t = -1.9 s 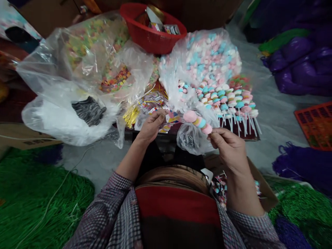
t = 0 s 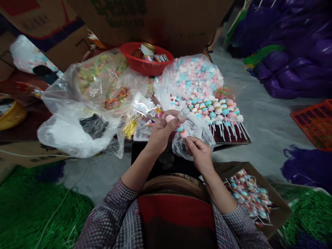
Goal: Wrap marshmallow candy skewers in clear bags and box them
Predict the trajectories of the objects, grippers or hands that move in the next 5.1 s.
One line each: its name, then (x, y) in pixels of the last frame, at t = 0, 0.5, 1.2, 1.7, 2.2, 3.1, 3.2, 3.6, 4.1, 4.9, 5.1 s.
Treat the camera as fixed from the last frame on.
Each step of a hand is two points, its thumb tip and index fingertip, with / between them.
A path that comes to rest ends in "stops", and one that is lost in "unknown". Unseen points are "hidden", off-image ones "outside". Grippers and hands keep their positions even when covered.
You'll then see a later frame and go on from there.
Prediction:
pink marshmallow skewer: (178, 127) (177, 127) (169, 127) (169, 127) (166, 121) (163, 119) (162, 120) (161, 124) (162, 121) (165, 114) (169, 111)
clear printed candy bag: (155, 111) (161, 109) (157, 116) (157, 114) (157, 110) (155, 107) (150, 109) (153, 116) (160, 118) (164, 112) (168, 109)
left hand: (180, 117)/(178, 114) (178, 122)/(179, 107) (177, 123)/(176, 120) (163, 111)/(168, 115) (168, 114)/(172, 119) (172, 122)/(174, 118) (160, 116)/(168, 109) (153, 103)/(158, 113) (169, 112)/(169, 121) (177, 132)/(170, 138) (162, 123)/(170, 119)
right hand: (185, 140)/(182, 139) (185, 139)/(181, 140) (177, 139)/(178, 143) (179, 139)/(176, 142) (176, 141)/(173, 141) (177, 140)/(174, 137) (179, 140)/(175, 138) (178, 142)/(176, 139) (174, 138)/(171, 143) stops

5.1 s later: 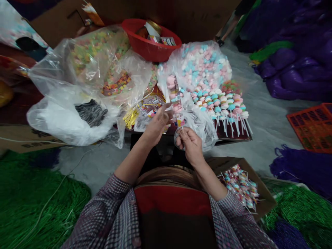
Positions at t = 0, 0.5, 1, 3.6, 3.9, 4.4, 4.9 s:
pink marshmallow skewer: (175, 101) (169, 106) (195, 128) (169, 110) (174, 115) (182, 119) (176, 111)
clear printed candy bag: (175, 100) (169, 104) (196, 127) (169, 109) (175, 114) (182, 118) (177, 110)
gold twist tie: hidden hidden hidden (160, 117) (160, 118) (169, 129) (166, 120)
left hand: (170, 113)/(176, 110) (182, 113)/(184, 112) (194, 146)/(189, 156) (166, 119)/(164, 128) (170, 122)/(168, 133) (178, 127)/(171, 140) (170, 122)/(170, 132)

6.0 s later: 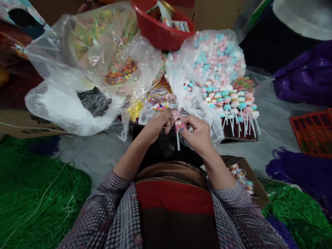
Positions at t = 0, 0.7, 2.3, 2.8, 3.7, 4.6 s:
pink marshmallow skewer: (177, 120) (242, 158) hidden hidden hidden hidden
clear printed candy bag: (176, 119) (242, 159) hidden hidden hidden hidden
gold twist tie: (177, 124) (246, 145) hidden hidden hidden hidden
clear printed candy bag: hidden hidden hidden (169, 93) (186, 106) (183, 117)
left hand: (175, 110)/(175, 127) (191, 139)/(200, 137) unknown
right hand: (181, 123)/(180, 127) (250, 147)/(241, 149) (181, 134)/(175, 135) (170, 95)/(172, 93) (197, 106)/(198, 104) (196, 115)/(197, 124)

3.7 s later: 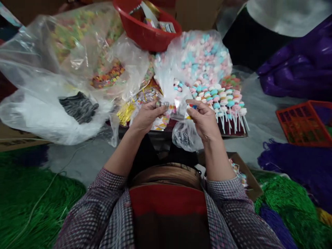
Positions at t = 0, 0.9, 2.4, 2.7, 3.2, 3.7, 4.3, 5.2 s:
clear printed candy bag: (175, 108) (173, 118) (171, 115) (165, 113) (185, 125) (175, 116) (163, 111) (174, 121)
blue, green and pink marshmallow skewer: hidden hidden hidden (216, 96) (192, 109) (180, 113) (201, 118) (182, 98)
left hand: (169, 106)/(164, 107) (170, 121)/(170, 119) (168, 118)/(166, 120) (163, 116)/(161, 116) (175, 123)/(176, 127) (168, 118)/(164, 122) (160, 117)/(161, 117) (168, 120)/(166, 123)
right hand: (185, 107)/(187, 105) (186, 116)/(188, 125) (220, 103)/(219, 105) (223, 102)/(217, 106) (203, 122)/(199, 122) (196, 124)/(192, 124) (217, 131)/(215, 128) (194, 116)/(190, 116)

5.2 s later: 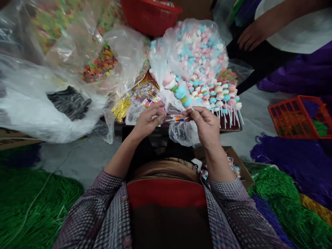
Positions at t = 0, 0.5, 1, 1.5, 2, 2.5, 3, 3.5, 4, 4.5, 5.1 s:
clear printed candy bag: (170, 116) (167, 114) (168, 114) (167, 115) (157, 109) (158, 111) (163, 114) (162, 112) (163, 114) (163, 106) (155, 92)
blue, green and pink marshmallow skewer: (178, 91) (171, 99) (172, 98) (173, 95) (196, 109) (186, 115) (180, 119) (180, 116) (178, 119) (177, 114) (169, 106)
left hand: (164, 115)/(162, 118) (162, 115)/(161, 118) (164, 115)/(161, 119) (164, 115)/(161, 118) (154, 111)/(153, 114) (158, 114)/(157, 116) (162, 113)/(161, 115) (163, 112)/(161, 115) (162, 111)/(161, 111) (165, 105)/(160, 95) (176, 98)/(173, 94)
right hand: (191, 110)/(187, 110) (186, 111)/(182, 111) (185, 111)/(181, 113) (180, 115)/(177, 119) (204, 121)/(200, 121) (205, 123)/(202, 123) (198, 124)/(195, 123) (198, 124)/(196, 127) (194, 126)/(194, 130) (188, 124)/(185, 124) (181, 122)/(174, 122)

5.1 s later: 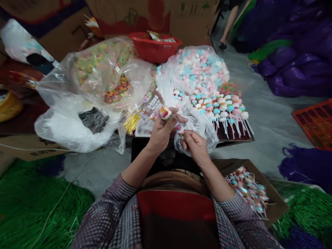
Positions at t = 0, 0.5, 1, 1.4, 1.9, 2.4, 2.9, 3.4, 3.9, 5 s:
clear printed candy bag: (159, 109) (162, 103) (151, 106) (158, 109) (159, 110) (165, 108) (168, 109) (162, 111) (183, 129) (140, 108)
blue, green and pink marshmallow skewer: (172, 120) (169, 114) (158, 114) (161, 113) (161, 112) (166, 109) (168, 110) (163, 112) (183, 130) (141, 109)
left hand: (174, 114)/(174, 109) (169, 118)/(175, 111) (172, 114)/(170, 120) (157, 110)/(163, 104) (171, 114)/(172, 113) (176, 125)/(171, 132) (162, 113)/(169, 110) (176, 118)/(181, 121) (180, 146)/(180, 158) (142, 116)/(144, 125)
right hand: (184, 133)/(179, 134) (180, 136)/(174, 137) (176, 136)/(170, 136) (174, 136)/(170, 139) (174, 131)/(173, 137) (177, 132)/(178, 120) (176, 134)/(173, 122) (174, 134)/(174, 123) (183, 129)/(171, 123) (161, 107)/(161, 110)

